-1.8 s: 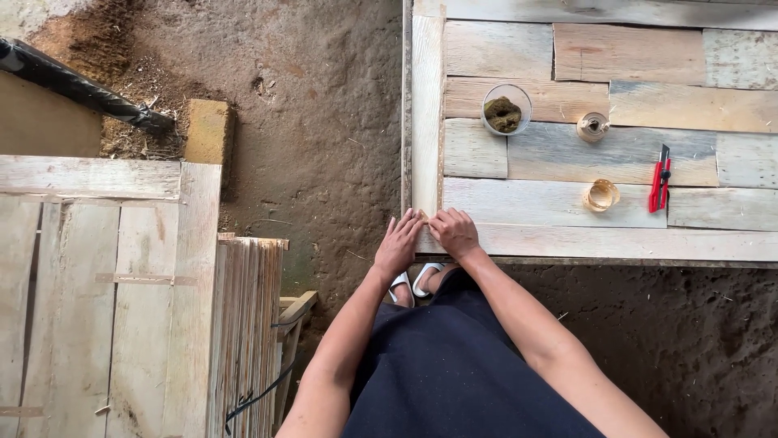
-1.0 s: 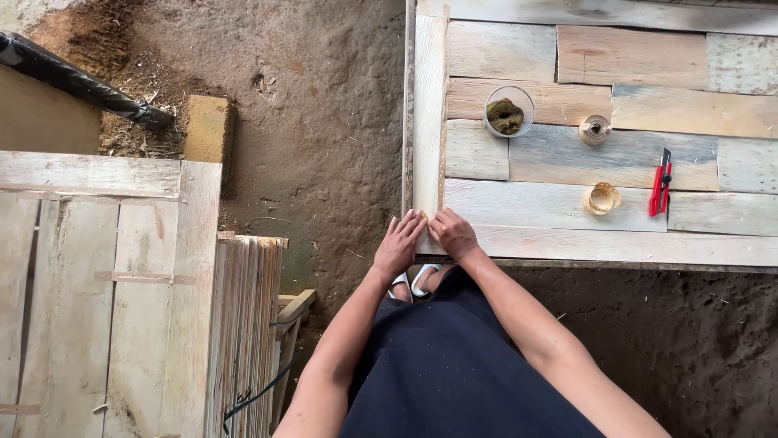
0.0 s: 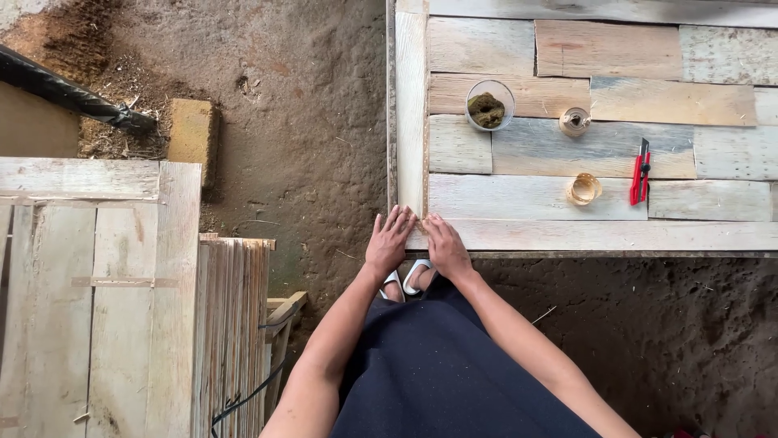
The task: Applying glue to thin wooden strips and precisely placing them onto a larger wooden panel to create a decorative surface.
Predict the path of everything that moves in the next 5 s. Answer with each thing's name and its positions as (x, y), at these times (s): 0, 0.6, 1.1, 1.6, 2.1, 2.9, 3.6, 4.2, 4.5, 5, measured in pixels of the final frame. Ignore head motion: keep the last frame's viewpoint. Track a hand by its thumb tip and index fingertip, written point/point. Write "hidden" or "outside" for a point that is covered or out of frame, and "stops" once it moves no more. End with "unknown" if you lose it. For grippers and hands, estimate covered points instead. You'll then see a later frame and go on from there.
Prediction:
clear plastic cup with sponge: (489, 106) (489, 106) (489, 106) (489, 106) (491, 106) (492, 119) (506, 144) stops
curled length of brown paper tape: (583, 189) (583, 189) (583, 189) (583, 189) (586, 191) (584, 189) (513, 148) (490, 152) (491, 150) (500, 152)
left hand: (396, 244)/(415, 216) (403, 240)/(421, 220) (431, 207)/(432, 205) (468, 155)/(466, 142) (484, 117)/(468, 117) (477, 130)/(473, 125) (495, 136)/(488, 136) (499, 148)/(485, 124) (492, 146)/(479, 121) (511, 163)/(518, 137)
right hand: (428, 238)/(422, 222) (427, 225)/(425, 223) (498, 187)/(499, 198) (550, 162)/(544, 169) (596, 173)/(605, 178) (598, 175)/(599, 169) (521, 152)/(523, 137) (511, 157)/(512, 149) (517, 151)/(516, 147) (513, 155)/(510, 152)

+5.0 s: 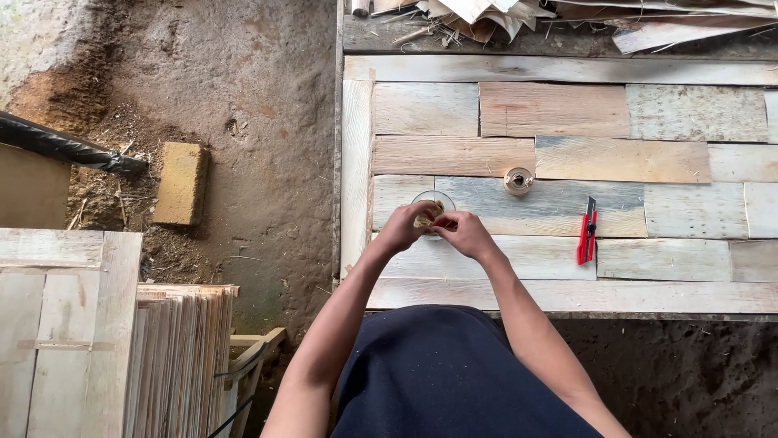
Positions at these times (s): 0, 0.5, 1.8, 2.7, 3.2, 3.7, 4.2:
curled length of brown paper tape: (424, 221) (434, 218) (496, 184) (516, 183) stops
left hand: (435, 232)/(441, 208) (430, 235)/(443, 211) (432, 214)/(426, 188) (437, 218)/(439, 186) (418, 218)/(417, 197) (433, 238)/(437, 215) (438, 242)/(433, 211)
right hand: (431, 228)/(430, 224) (435, 232)/(435, 228) (500, 196)/(502, 194) (441, 209)/(437, 201) (441, 210)/(438, 207) (442, 216)/(440, 219) (445, 215)/(440, 218)

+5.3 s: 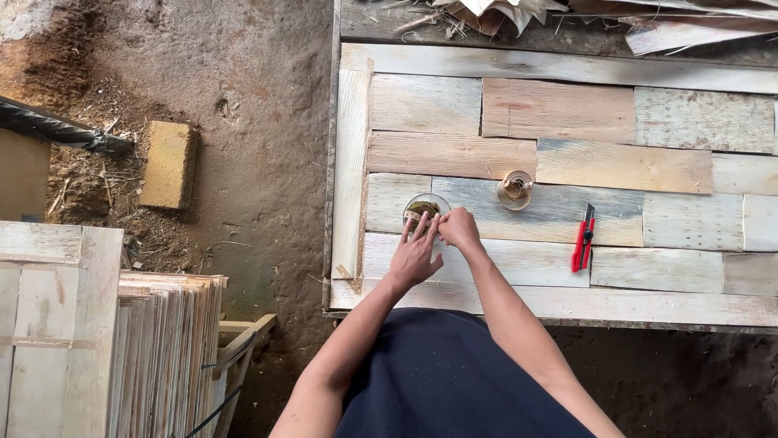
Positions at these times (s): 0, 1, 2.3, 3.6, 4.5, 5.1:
short strip of brown paper tape: (436, 220) (436, 226) (483, 182) (409, 236) (352, 282) (347, 282)
left hand: (441, 258)/(437, 214) (434, 252)/(429, 206) (431, 241)/(439, 239) (388, 235)/(390, 230) (344, 293)/(342, 287) (336, 297)/(338, 295)
right hand: (441, 223)/(437, 227) (444, 230)/(440, 230) (493, 192)/(490, 191) (428, 236)/(427, 241) (362, 274)/(368, 274) (352, 270)/(358, 269)

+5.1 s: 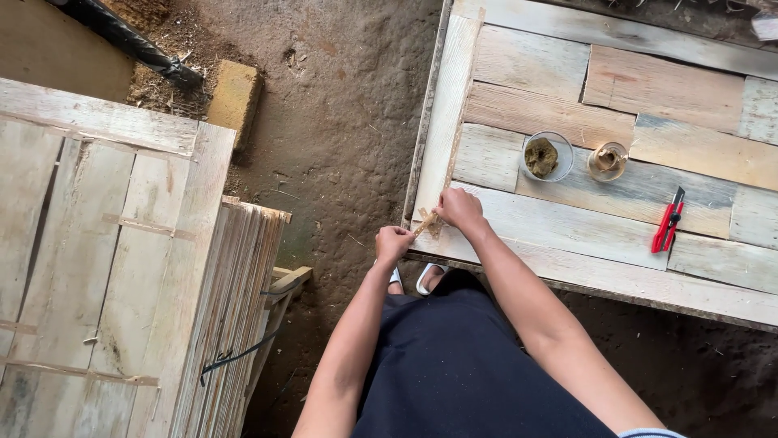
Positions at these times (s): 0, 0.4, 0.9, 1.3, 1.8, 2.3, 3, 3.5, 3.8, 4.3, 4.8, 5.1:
left hand: (411, 237)/(412, 236) (411, 238)/(412, 237) (411, 238)/(412, 237) (412, 238)/(411, 236) (413, 241)/(411, 239) (409, 246)/(422, 229) (404, 244)/(418, 222) (402, 244)/(419, 223) (398, 247)/(419, 222) (397, 245)/(418, 225) (397, 252)/(421, 234) (397, 255)/(418, 235)
right hand: (437, 210)/(441, 211) (435, 209)/(441, 211) (435, 210)/(440, 211) (430, 211)/(439, 207) (440, 228)/(431, 216) (435, 234)/(425, 215) (440, 245)/(423, 219) (440, 246)/(422, 223) (443, 246)/(421, 223) (440, 245)/(421, 229) (432, 243)/(423, 228) (421, 221)/(425, 221)

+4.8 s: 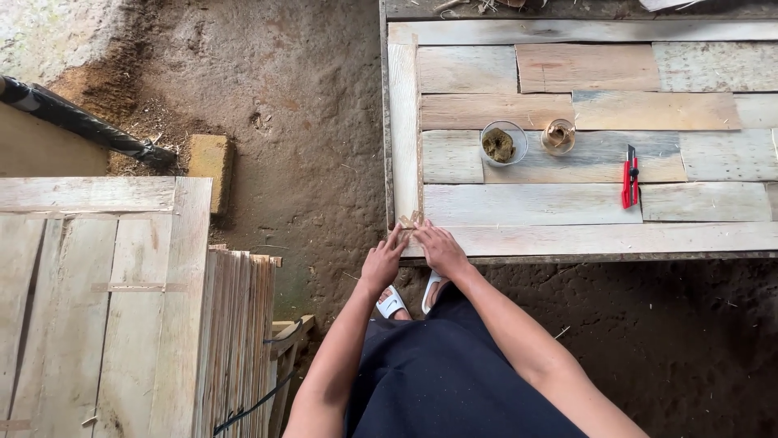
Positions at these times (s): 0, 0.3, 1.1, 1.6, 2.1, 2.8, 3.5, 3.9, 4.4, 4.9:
short strip of brown paper tape: (407, 227) (403, 230) (404, 228) (405, 228) (411, 229) (408, 227) (410, 222) (411, 223) (414, 219) (417, 215)
left hand: (390, 261)/(408, 239) (390, 265)/(406, 241) (391, 266)/(406, 238) (392, 265)/(406, 235) (395, 261)/(408, 234) (391, 258)/(409, 234) (388, 255)/(405, 243) (400, 242)/(403, 247) (455, 182)/(457, 170) (484, 154)/(472, 155)
right hand: (421, 246)/(409, 235) (406, 229)/(410, 229) (409, 230)/(410, 229) (421, 240)/(408, 230) (435, 257)/(418, 238) (426, 231)/(413, 212) (423, 224)/(412, 219) (448, 200)/(446, 206) (563, 153)/(566, 154) (562, 153)/(566, 157)

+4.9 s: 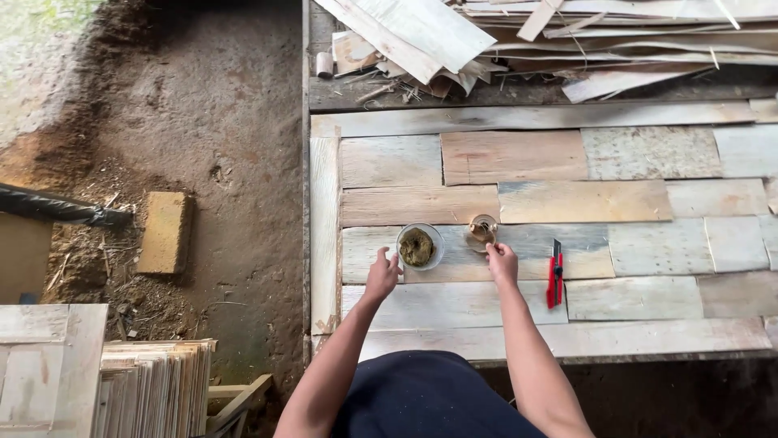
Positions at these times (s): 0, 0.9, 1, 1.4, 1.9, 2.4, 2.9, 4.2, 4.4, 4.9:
clear plastic cup with sponge: (419, 247) (421, 265) (419, 270) (412, 277) stops
curled length of brown paper tape: (481, 237) (486, 229) (485, 227) (430, 255) (390, 269) (388, 271) (389, 271) (377, 258) (378, 260) (384, 265)
left hand: (397, 254)/(390, 250) (402, 270)/(403, 259) (401, 276)/(402, 263) (399, 255)/(400, 252) (401, 273)/(391, 248) (397, 275)/(381, 243) (400, 278)/(386, 246) (391, 258)/(375, 238) (392, 262)/(375, 238) (397, 268)/(390, 253)
right hand: (485, 244)/(492, 245) (483, 234)/(489, 233) (471, 236)/(478, 231) (415, 262)/(416, 254) (399, 281)/(397, 269) (400, 277)/(398, 270) (402, 277)/(401, 271) (402, 271)/(403, 269) (407, 270)/(415, 254) (448, 254)/(449, 244)

